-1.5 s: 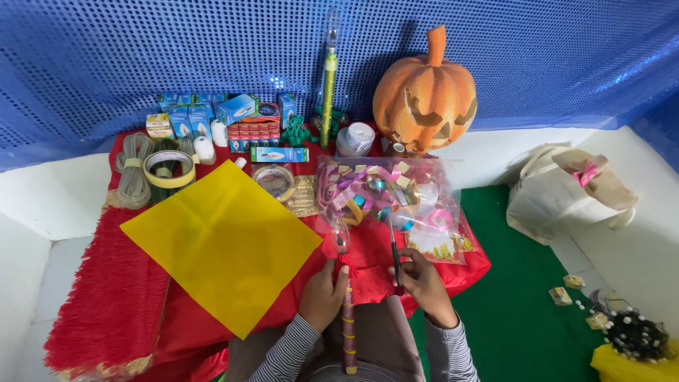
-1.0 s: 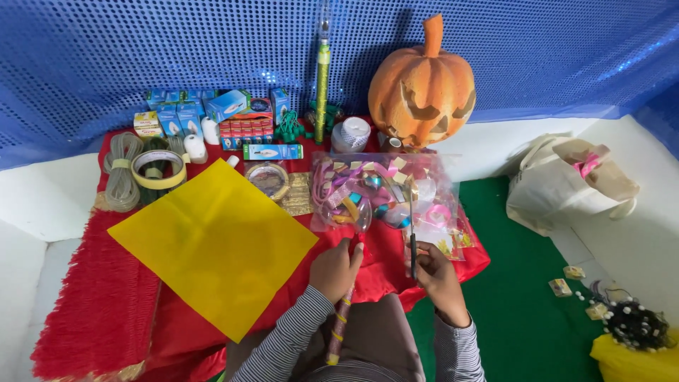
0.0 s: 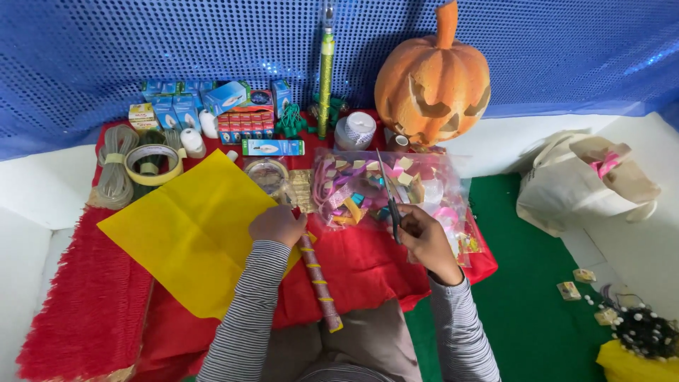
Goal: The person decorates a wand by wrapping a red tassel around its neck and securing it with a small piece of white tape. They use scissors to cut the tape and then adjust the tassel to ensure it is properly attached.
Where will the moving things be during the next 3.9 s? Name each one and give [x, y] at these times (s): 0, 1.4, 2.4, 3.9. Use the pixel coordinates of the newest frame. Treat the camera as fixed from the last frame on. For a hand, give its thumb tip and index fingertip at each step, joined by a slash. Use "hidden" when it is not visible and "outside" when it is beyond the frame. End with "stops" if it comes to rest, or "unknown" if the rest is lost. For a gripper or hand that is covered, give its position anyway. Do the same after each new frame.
black-handled scissors: [392, 204] [414, 164] [374, 176] [354, 187]
pink wand with bulb and red tassel: [313, 267] [314, 235] stops
clear plastic bag of ribbons: [384, 189] [384, 189] [390, 186] [379, 161]
left hand: [306, 213]/[292, 222] [341, 167]/[335, 168] [343, 168]/[345, 153] [332, 131]/[341, 125]
right hand: [392, 228]/[396, 211] [417, 191]/[394, 174] [383, 195]/[359, 189] [357, 211]/[342, 202]

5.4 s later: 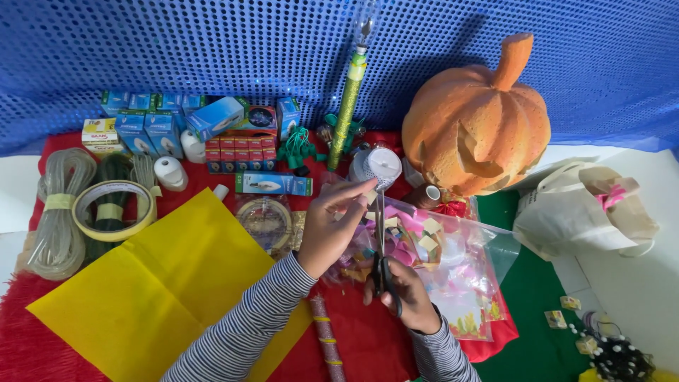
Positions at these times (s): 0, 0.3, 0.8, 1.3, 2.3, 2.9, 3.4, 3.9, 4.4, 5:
black-handled scissors: [381, 257] [379, 258] [379, 258] [379, 262] [369, 270] [369, 269] [371, 268] [369, 263] [366, 259] [373, 260]
small piece of white tape: [369, 196] [361, 188] [361, 187] [362, 194] [346, 213] [349, 213] [349, 211] [346, 207] stops
left hand: [364, 200]/[375, 181] [358, 192]/[362, 173] [363, 195]/[348, 157] [363, 205]/[361, 197] [348, 221]/[344, 229] [352, 221]/[346, 228] [351, 221]/[345, 229] [349, 216]/[347, 222] [345, 211]/[344, 218] [347, 214]/[349, 217]
right hand: [381, 292]/[362, 265] [379, 295]/[361, 265] [378, 295]/[360, 264] [378, 300]/[364, 275] [377, 308]/[357, 281] [375, 306]/[362, 280] [379, 304]/[360, 279] [371, 297]/[361, 275] [364, 294]/[354, 270] [391, 296]/[362, 279]

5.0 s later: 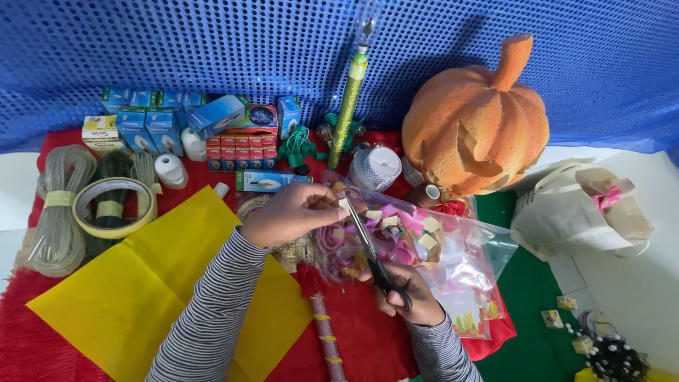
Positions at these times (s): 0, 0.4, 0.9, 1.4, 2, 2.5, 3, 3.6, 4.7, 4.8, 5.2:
black-handled scissors: [372, 259] [377, 262] [375, 264] [374, 262] [388, 253] [395, 245] stops
left hand: [348, 213]/[350, 215] [353, 217]/[356, 219] [353, 221]/[345, 232] [354, 223]/[350, 230] [351, 223]/[345, 232] [356, 209]/[352, 199] [358, 209]/[367, 205] [349, 196]/[359, 190] [357, 233]/[355, 229] [352, 235]/[352, 231] [362, 233]/[363, 228]
right hand: [391, 295]/[362, 277] [400, 298]/[367, 282] [391, 301]/[365, 280] [390, 299]/[365, 281] [400, 290]/[372, 270] [404, 283]/[378, 261] stops

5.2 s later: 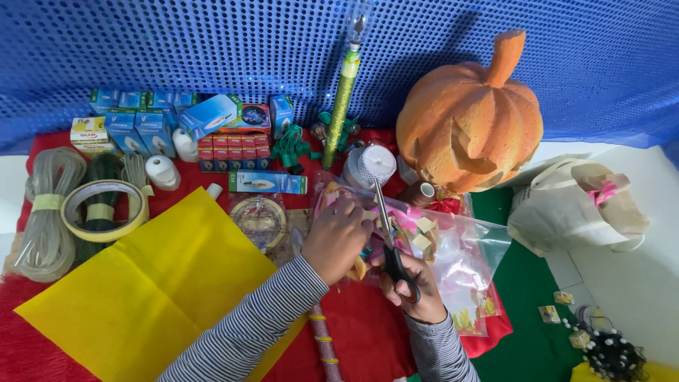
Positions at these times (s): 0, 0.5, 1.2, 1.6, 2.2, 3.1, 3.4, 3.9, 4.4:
black-handled scissors: [389, 247] [389, 247] [388, 248] [386, 246] [392, 245] [392, 252] [393, 252] [336, 281] [331, 271]
small piece of white tape: hidden hidden hidden hidden hidden [367, 204] [357, 195] [271, 145] [300, 163]
left hand: [358, 231]/[359, 227] [346, 234]/[340, 238] [349, 238]/[344, 242] [356, 248]/[348, 253] [346, 205]/[346, 187] [367, 213]/[367, 208] [357, 207]/[361, 206] [272, 155]/[270, 149] [301, 172]/[297, 169]
right hand: [399, 284]/[373, 262] [400, 284]/[373, 262] [398, 283]/[372, 262] [397, 282]/[371, 261] [407, 282]/[376, 263] [412, 290]/[378, 273] [412, 289]/[379, 271] [336, 302]/[352, 284] [334, 295]/[347, 294]

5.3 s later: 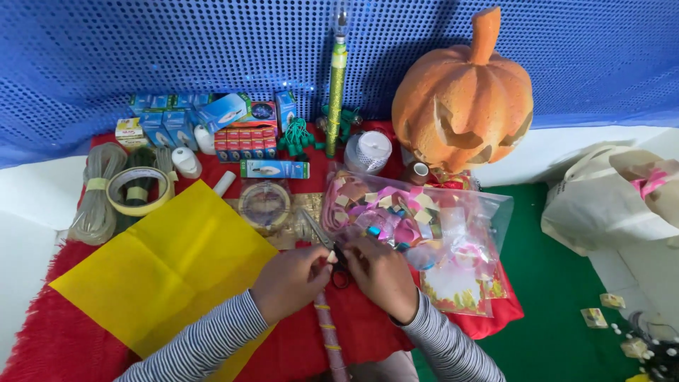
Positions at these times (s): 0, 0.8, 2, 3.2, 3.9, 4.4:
pink wand with bulb and red tassel: [323, 310] [323, 310] [321, 300] [317, 297] [330, 292] [331, 298]
small piece of white tape: [331, 257] [313, 257] hidden hidden hidden hidden
left hand: [330, 269]/[326, 270] [313, 269]/[312, 265] [322, 272]/[297, 289] [315, 270]/[307, 273] [325, 280]/[337, 282] [327, 282]/[336, 289]
right hand: [348, 254]/[346, 246] [317, 255]/[322, 254] [325, 251]/[328, 247] [324, 258]/[338, 226] [339, 241]/[358, 198] [342, 239]/[360, 196]

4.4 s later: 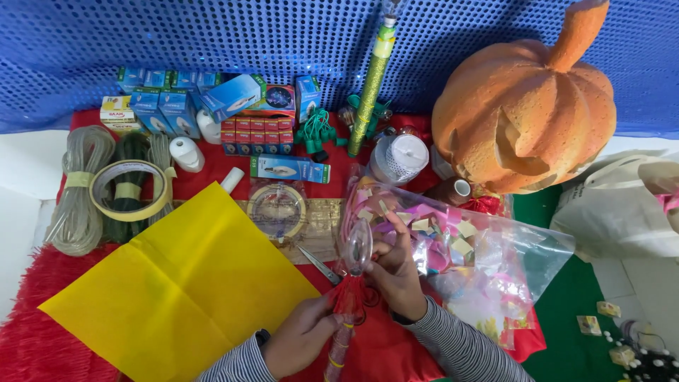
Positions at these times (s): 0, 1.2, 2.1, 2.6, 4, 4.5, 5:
left hand: [344, 311]/[353, 317] [357, 312]/[341, 307] [355, 313]/[354, 301] [351, 309]/[347, 280] [336, 289]/[321, 315] [340, 292]/[320, 320] [340, 294]/[320, 320]
right hand: [364, 263]/[387, 212] [364, 274]/[394, 224] [368, 278]/[382, 245] [355, 282]/[359, 246] [359, 283]/[351, 282] [347, 280]/[350, 286] [343, 281]/[338, 286]

